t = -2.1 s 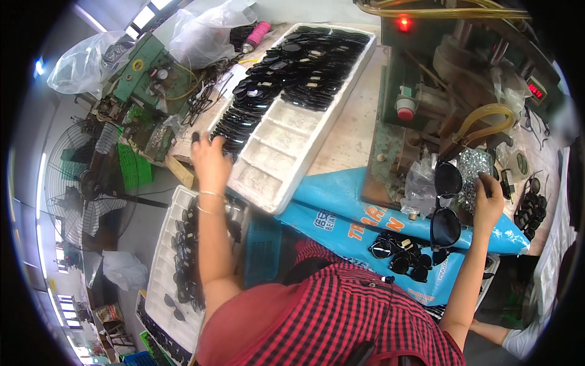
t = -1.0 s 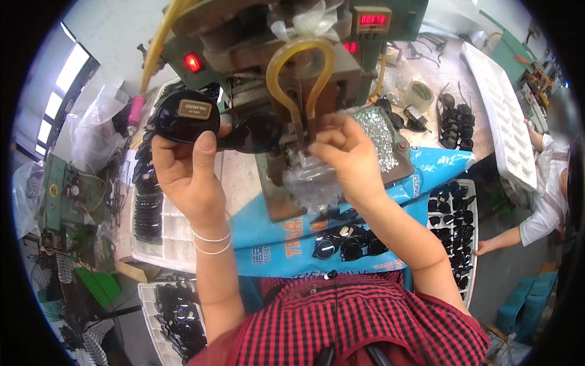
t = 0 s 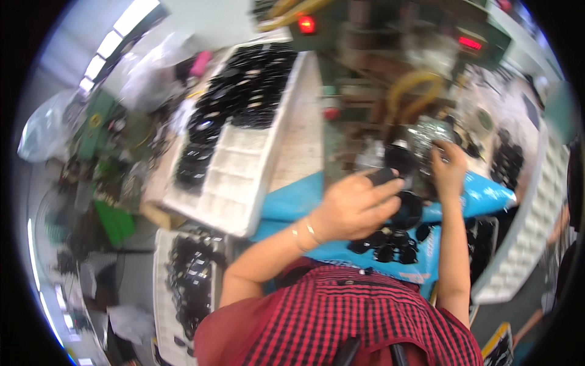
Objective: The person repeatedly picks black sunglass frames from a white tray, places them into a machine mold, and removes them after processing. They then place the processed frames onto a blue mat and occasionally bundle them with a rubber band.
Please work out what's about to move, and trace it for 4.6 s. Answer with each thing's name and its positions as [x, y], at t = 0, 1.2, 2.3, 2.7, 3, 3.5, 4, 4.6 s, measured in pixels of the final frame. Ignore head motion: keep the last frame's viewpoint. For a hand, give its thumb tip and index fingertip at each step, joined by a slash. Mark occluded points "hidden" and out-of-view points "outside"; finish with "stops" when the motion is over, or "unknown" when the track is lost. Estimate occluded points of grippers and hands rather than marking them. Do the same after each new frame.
round reflective sunglasses: hidden [393, 196] [391, 242] hidden hidden hidden hidden hidden
black sunglasses: hidden hidden [426, 226] [461, 265] [452, 266] hidden hidden hidden
white compartment foam tray: [530, 224] [530, 224] [530, 224] [530, 224] [530, 224] [509, 281] [485, 278] [455, 278]
blue plastic crate: hidden hidden hidden [425, 291] [425, 291] [425, 291] [427, 276] [396, 299]
left hand: [383, 209]/[395, 201] [404, 191]/[411, 208] [393, 238]/[396, 232] [381, 247]/[384, 239] [397, 273]/[405, 262] [395, 282]/[399, 268] [384, 279]/[393, 272] [383, 285]/[395, 280]
right hand: [435, 149]/[436, 144] [388, 139]/[399, 109] [428, 226]/[435, 229] [463, 263]/[463, 257] [451, 273]/[453, 271] [443, 265]/[448, 262] [420, 270]/[423, 267] [400, 266]/[399, 264]

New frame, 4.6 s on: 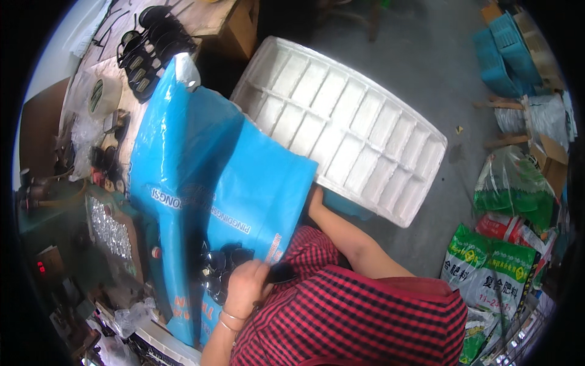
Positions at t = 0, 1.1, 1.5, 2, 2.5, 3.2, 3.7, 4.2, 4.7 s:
stack of black sunglasses: hidden [227, 266] [237, 291] [202, 306] [218, 314] [208, 323] [220, 311] [211, 325] [211, 322]
small stack of black sunglasses: hidden hidden hidden hidden hidden [199, 287] [199, 287] [218, 277] [223, 262]
left hand: [271, 283]/[269, 270] [220, 275]/[216, 269] [259, 295]/[257, 270] [208, 306]/[206, 293] [203, 315]/[224, 290] [205, 328]/[206, 298] [223, 319]/[216, 291] [216, 329]/[206, 308] [210, 324]/[204, 307]
right hand: [303, 182]/[302, 179] [242, 256]/[238, 255] [238, 293]/[231, 290] [222, 244]/[214, 237] [225, 298]/[216, 295] [262, 251]/[251, 244] [237, 325]/[244, 307] [221, 269]/[207, 267] [231, 258]/[222, 255]

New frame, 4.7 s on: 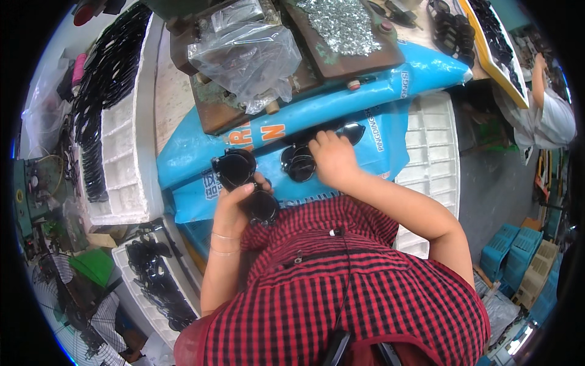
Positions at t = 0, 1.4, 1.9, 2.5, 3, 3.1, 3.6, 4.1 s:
stack of black sunglasses: [247, 186] [439, 138] [442, 105] [440, 110] [433, 104] [429, 104] [429, 106] [439, 107]
small stack of black sunglasses: [315, 154] hidden hidden hidden [380, 119] [380, 119] [326, 143] [331, 138]
left hand: [253, 186]/[255, 165] [439, 151]/[438, 133] [435, 117]/[435, 104] [432, 103]/[430, 97] [434, 142]/[443, 127] [417, 155]/[428, 138] [297, 163]/[296, 142] [317, 150]/[322, 128]
right hand: [321, 159]/[317, 149] [446, 136]/[433, 127] [439, 115]/[433, 114] [430, 113]/[432, 117] [427, 103]/[430, 113] [426, 105]/[428, 115] [431, 109]/[431, 118] [354, 142]/[346, 132]

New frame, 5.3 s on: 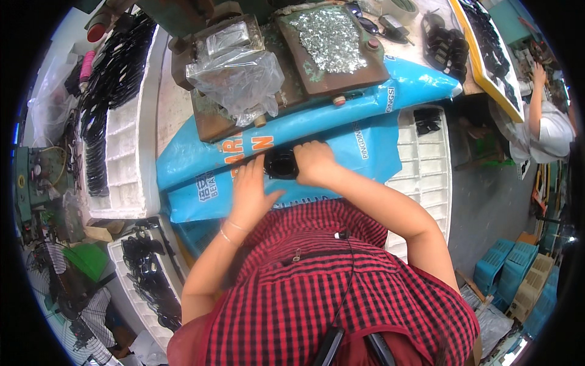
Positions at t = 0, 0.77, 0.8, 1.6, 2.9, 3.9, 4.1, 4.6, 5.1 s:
small stack of black sunglasses: [288, 164] [305, 169] [319, 164] [428, 130] [436, 127] [431, 143] stops
black sunglasses with lens sticker: hidden hidden hidden hidden hidden hidden hidden [137, 95] [111, 110]
left hand: [280, 191]/[263, 153] [279, 197]/[265, 151] [275, 199]/[262, 153] [286, 188]/[277, 162] [285, 184]/[278, 165] [218, 178]/[214, 164] [118, 145]/[115, 141] [136, 97]/[133, 91] [112, 102]/[109, 101]
right hand: [303, 173]/[301, 155] [317, 180]/[316, 164] [332, 175]/[333, 160] [423, 137]/[424, 145] [438, 144]/[435, 151] [455, 149]/[454, 147] [443, 131]/[442, 124] [375, 127]/[373, 120] [349, 62]/[355, 56]

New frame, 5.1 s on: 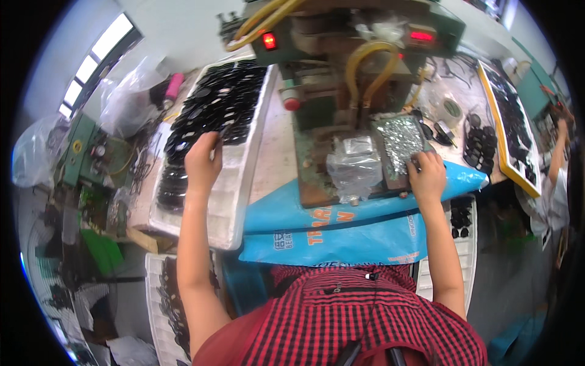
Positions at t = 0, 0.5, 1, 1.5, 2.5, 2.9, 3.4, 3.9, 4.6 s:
black sunglasses with lens sticker: [212, 146] [362, 184] [382, 181] [373, 227] stops
black sunglasses with lens sticker: hidden hidden hidden [224, 141] [288, 104] [363, 180] [374, 177] [369, 180] [369, 180]
black sunglasses with lens sticker: hidden hidden hidden hidden hidden hidden hidden [225, 136] [267, 134]
left hand: [224, 143]/[222, 141] [353, 197]/[361, 198] [361, 203]/[364, 196] [229, 143]/[229, 141] [279, 112]/[264, 85] [344, 188]/[349, 187] [363, 198]/[365, 189] [230, 141]/[231, 138] [249, 145]/[238, 131]
right hand: [412, 162]/[416, 159] [412, 143]/[414, 141] [406, 143]/[406, 136] [409, 153]/[410, 146] [353, 142]/[365, 114] [399, 152]/[402, 140] [408, 146]/[407, 140] [407, 146]/[407, 139] [361, 141]/[369, 113]

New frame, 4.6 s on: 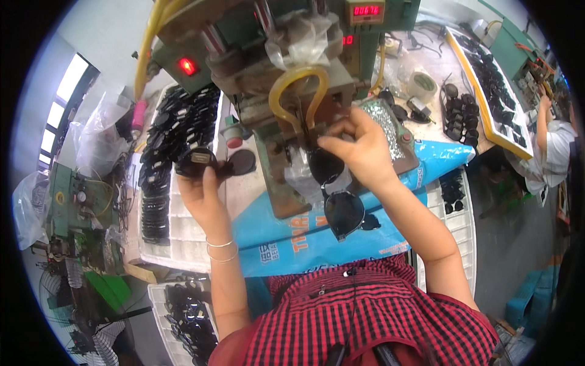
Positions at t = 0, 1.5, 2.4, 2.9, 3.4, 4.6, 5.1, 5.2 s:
black sunglasses with lens sticker: [216, 164] [349, 182] [357, 240] stops
black sunglasses with lens sticker: hidden hidden [202, 162] [221, 127] [226, 134] [348, 182] [343, 186] [343, 186]
left hand: [207, 171]/[195, 159] [325, 205]/[328, 200] [199, 156]/[194, 151] [212, 142]/[181, 117] [218, 150]/[184, 125] [330, 202]/[333, 202] [201, 158]/[202, 156] [198, 161]/[199, 158]
right hand: [322, 145]/[328, 111] [379, 132]/[381, 126] [342, 141]/[340, 123] [312, 147]/[322, 116] [314, 151]/[326, 122] [374, 141]/[378, 134] [379, 132]/[380, 125] [376, 134]/[377, 127]

